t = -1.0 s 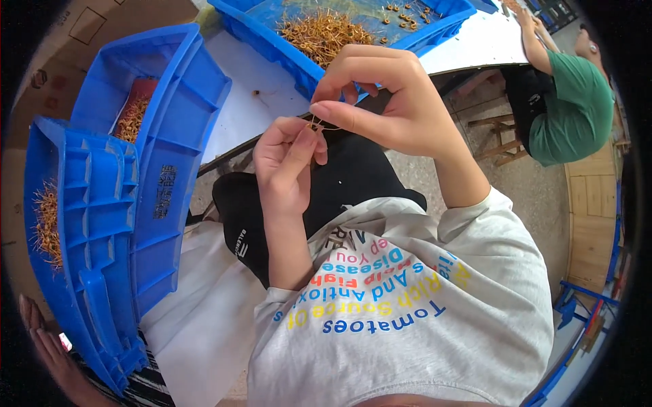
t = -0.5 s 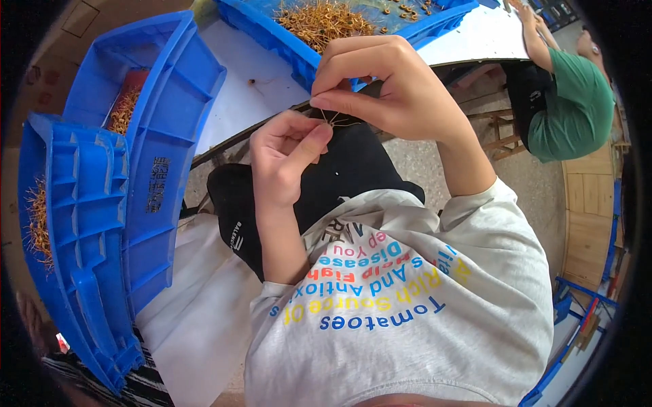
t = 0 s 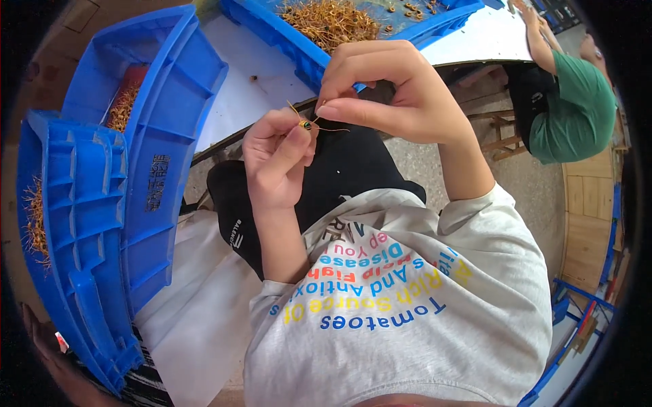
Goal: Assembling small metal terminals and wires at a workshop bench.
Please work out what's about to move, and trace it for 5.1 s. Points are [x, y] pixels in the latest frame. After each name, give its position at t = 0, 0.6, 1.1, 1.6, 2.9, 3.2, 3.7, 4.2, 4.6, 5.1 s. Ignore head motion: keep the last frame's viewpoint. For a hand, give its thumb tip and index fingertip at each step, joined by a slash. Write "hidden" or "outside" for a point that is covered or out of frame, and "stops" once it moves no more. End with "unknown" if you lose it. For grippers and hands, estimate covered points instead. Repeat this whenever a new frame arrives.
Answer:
small green toroid coil with yellow and copper wire leads: [306, 124] [299, 116] [296, 116] [289, 114] [295, 133] [289, 129] [291, 128] [315, 144] [322, 134] [322, 134]
left hand: [299, 135]/[298, 123] [296, 128]/[290, 118] [292, 125]/[288, 117] [286, 128]/[283, 119] [293, 148]/[283, 135] [282, 143]/[279, 130] [285, 143]/[273, 131] [307, 157]/[304, 140] [317, 144]/[310, 132] [314, 146]/[311, 128]
right hand: [330, 114]/[335, 113] [324, 108]/[327, 106] [322, 123]/[320, 119] [325, 109]/[319, 104] [328, 118]/[329, 106] [330, 132]/[334, 127] [329, 142]/[328, 139] [339, 113]/[339, 109] [334, 115]/[338, 113] [335, 116]/[334, 108]

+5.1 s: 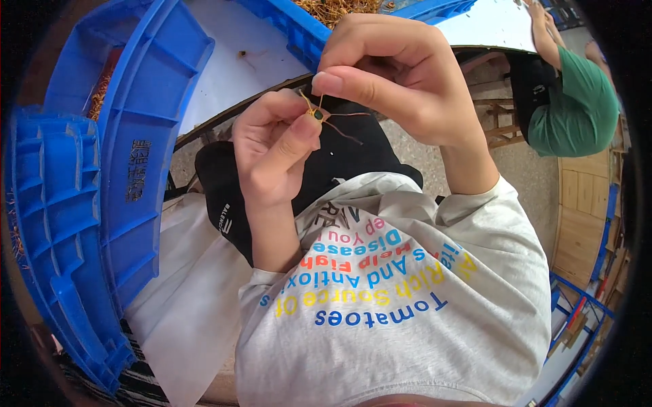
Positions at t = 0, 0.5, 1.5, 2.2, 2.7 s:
small green toroid coil with yellow and copper wire leads: [317, 115] [328, 110] [309, 118] [298, 110] [316, 111]
left hand: [307, 128]/[303, 107] [322, 124]/[313, 106] [294, 123]/[303, 106] [283, 123]/[293, 89] [297, 128]/[303, 98]
right hand: [332, 95]/[330, 85] [324, 88]/[323, 84] [321, 96]/[319, 90] [317, 125]/[311, 100] [312, 137]/[306, 113]

